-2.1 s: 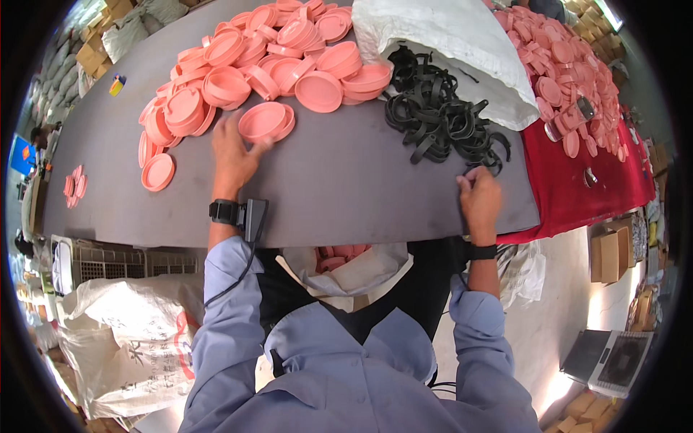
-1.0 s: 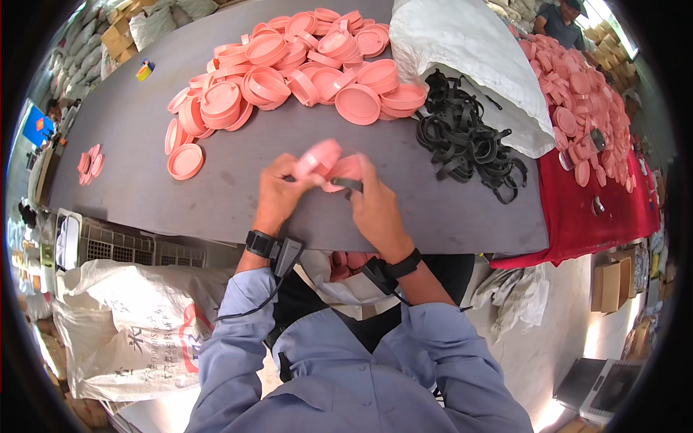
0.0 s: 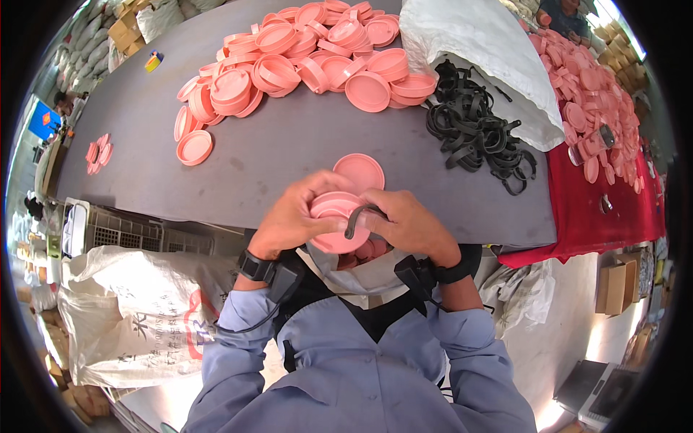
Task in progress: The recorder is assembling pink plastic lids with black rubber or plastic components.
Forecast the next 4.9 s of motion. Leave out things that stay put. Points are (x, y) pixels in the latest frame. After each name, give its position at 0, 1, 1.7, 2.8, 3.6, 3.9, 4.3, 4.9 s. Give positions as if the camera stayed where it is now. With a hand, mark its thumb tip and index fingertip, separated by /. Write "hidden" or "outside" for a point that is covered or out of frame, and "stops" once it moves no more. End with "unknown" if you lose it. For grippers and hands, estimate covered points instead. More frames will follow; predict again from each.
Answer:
pink plastic lid: (338, 222) (337, 219) (325, 247) hidden hidden hidden hidden hidden
pink plastic lid: (358, 175) (358, 175) (358, 175) (358, 175) (336, 190) (336, 185) (355, 218) (341, 222)
black curved handle: (365, 211) (358, 193) (332, 224) hidden hidden hidden hidden hidden
black curved handle: hidden hidden hidden hidden (456, 163) (436, 172) (377, 195) (362, 236)
left hand: (345, 224)/(348, 186) (337, 195)/(340, 185) (318, 232)/(320, 226) (350, 254)/(353, 236) (321, 176)/(323, 171) (336, 197)/(321, 171) (353, 205)/(352, 177) (338, 201)/(343, 190)
right hand: (367, 210)/(361, 199) (357, 250)/(362, 238) (344, 266)/(347, 255) (464, 196)/(461, 173) (456, 185)/(452, 179) (444, 189)/(444, 173) (393, 201)/(384, 190) (370, 237)/(374, 220)

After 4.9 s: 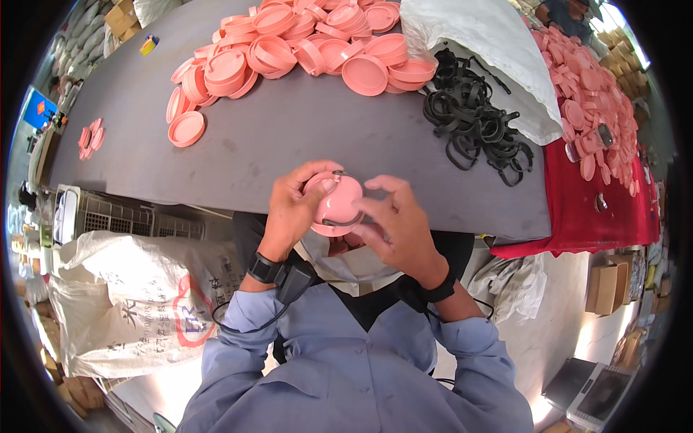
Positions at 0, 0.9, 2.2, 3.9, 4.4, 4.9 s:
pink plastic lid: (335, 204) (345, 220) (339, 227) (368, 199) (377, 152) (365, 128)
black curved handle: (355, 219) (352, 242) (332, 248) (381, 186) (369, 173) (381, 126)
left hand: (332, 183)/(337, 171) (352, 196)/(357, 190) (333, 207)/(336, 197) (369, 181)/(368, 175) (369, 132)/(368, 130) (364, 117)/(356, 108)
right hand: (363, 220)/(369, 202) (364, 245)/(365, 238) (345, 259)/(359, 244) (382, 186)/(384, 177) (386, 143)/(390, 139) (376, 135)/(384, 119)

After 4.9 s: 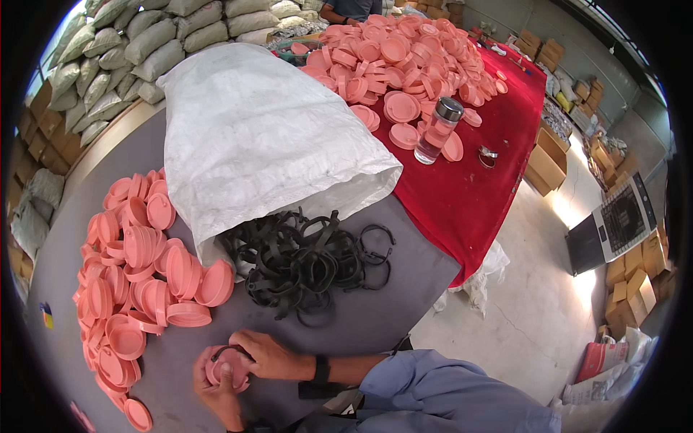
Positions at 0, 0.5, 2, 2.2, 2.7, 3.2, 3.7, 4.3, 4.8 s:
pink plastic lid: (228, 369) (206, 393) hidden hidden hidden hidden hidden hidden hidden
pink plastic lid: (137, 415) (137, 415) (146, 424) (184, 428) (244, 401) (243, 403) (267, 407) (272, 406) (265, 423)
black curved handle: (237, 350) (218, 394) hidden hidden hidden hidden hidden hidden hidden
black curved handle: hidden hidden (316, 313) (290, 328) (280, 343) (271, 344) (276, 379) (266, 378) (257, 398)
left hand: (220, 362)/(209, 352) (212, 396)/(194, 375) (147, 422)/(152, 426) (170, 431)/(170, 422) (230, 391)/(222, 377) (226, 395)/(221, 387) (249, 391)/(248, 389) (258, 392)/(252, 383) (245, 400)/(241, 391)
right hand: (241, 357)/(234, 342) (232, 403)/(224, 390) (326, 328)/(324, 313) (305, 340)/(306, 330) (283, 352)/(287, 340) (289, 344)/(279, 332) (277, 380)/(269, 372) (276, 382)/(264, 374) (290, 425)/(277, 422)

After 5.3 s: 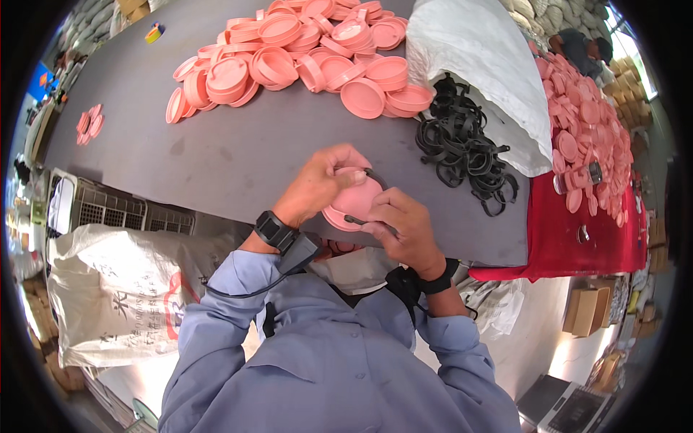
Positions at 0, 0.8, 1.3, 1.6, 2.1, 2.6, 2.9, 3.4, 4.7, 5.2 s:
pink plastic lid: (352, 199) (347, 213) (327, 244) (297, 270) (318, 272) (323, 272) (318, 268) (316, 271) (308, 264) (306, 270)
black curved handle: (366, 222) (358, 227) (339, 227) (289, 263) (332, 262) (334, 251) (333, 245) (335, 251) (318, 267) (312, 263)
left hand: (364, 177)/(366, 170) (353, 187)/(350, 182) (330, 236)/(334, 217) (288, 270)/(298, 243) (311, 272)/(314, 244) (320, 272)/(327, 245) (316, 259)/(321, 243) (317, 255)/(319, 247) (309, 260)/(315, 248) (300, 252)/(315, 251)
right hand: (366, 228)/(372, 220) (364, 230)/(366, 219) (348, 244)/(348, 224) (303, 288)/(299, 261) (324, 271)/(324, 255) (343, 250)/(339, 245) (338, 248)/(337, 244) (334, 252)/(340, 255) (320, 270)/(327, 257) (321, 278)/(322, 261)

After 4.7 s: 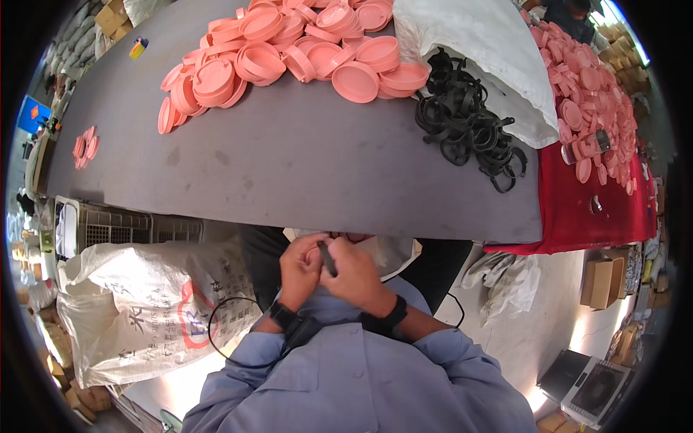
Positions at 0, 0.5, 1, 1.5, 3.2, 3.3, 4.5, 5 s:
pink plastic lid: (355, 81) (355, 81) (355, 81) (355, 91) (397, 163) (394, 162) (354, 168) (346, 165)
black curved handle: hidden hidden hidden (498, 190) (416, 149) (412, 149) (372, 147) hidden
left hand: (317, 251)/(322, 238) (307, 244)/(323, 241) (320, 167)/(317, 144) (341, 99)/(343, 67) (404, 150)/(387, 119) (400, 153)/(380, 122) (220, 128)/(230, 139) (90, 174)/(90, 182)
right hand: (330, 261)/(335, 246) (332, 268)/(331, 251) (379, 274)/(376, 255) (494, 197)/(503, 192) (392, 157)/(389, 152) (396, 155)/(393, 150) (359, 148)/(364, 144) (344, 156)/(353, 152)

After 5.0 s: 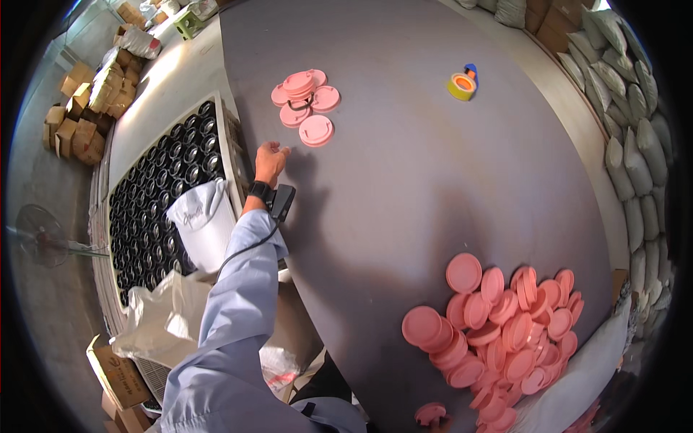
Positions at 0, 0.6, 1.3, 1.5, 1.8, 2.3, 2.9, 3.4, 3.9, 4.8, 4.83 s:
stack of two pink lids: (299, 84) (303, 81) (368, 109) (378, 116) (387, 107) (408, 94) stops
pink plastic lid: (283, 95) (313, 102) (350, 112) (352, 117) (352, 117) (363, 117) (365, 116) (377, 105) (470, 192) hidden hidden
pink plastic lid: (324, 99) (324, 99) (377, 133) (382, 140) stops
left hand: (287, 147)/(276, 143) (291, 82)/(282, 77) (327, 104)/(329, 95) (316, 114)/(313, 110) (341, 133)/(327, 116) (359, 129)/(356, 100) (350, 113)/(353, 107) (361, 107)/(364, 100) (460, 162)/(507, 152) unknown
right hand: (436, 416)/(440, 413) (438, 386)/(442, 384) (449, 391)/(452, 390) (449, 401)/(453, 401) (449, 411)/(454, 411) (447, 420)/(450, 421) (449, 418)/(451, 420) (450, 416)/(455, 418) (428, 426)/(433, 426) (435, 400)/(437, 398) (436, 400)/(437, 399)

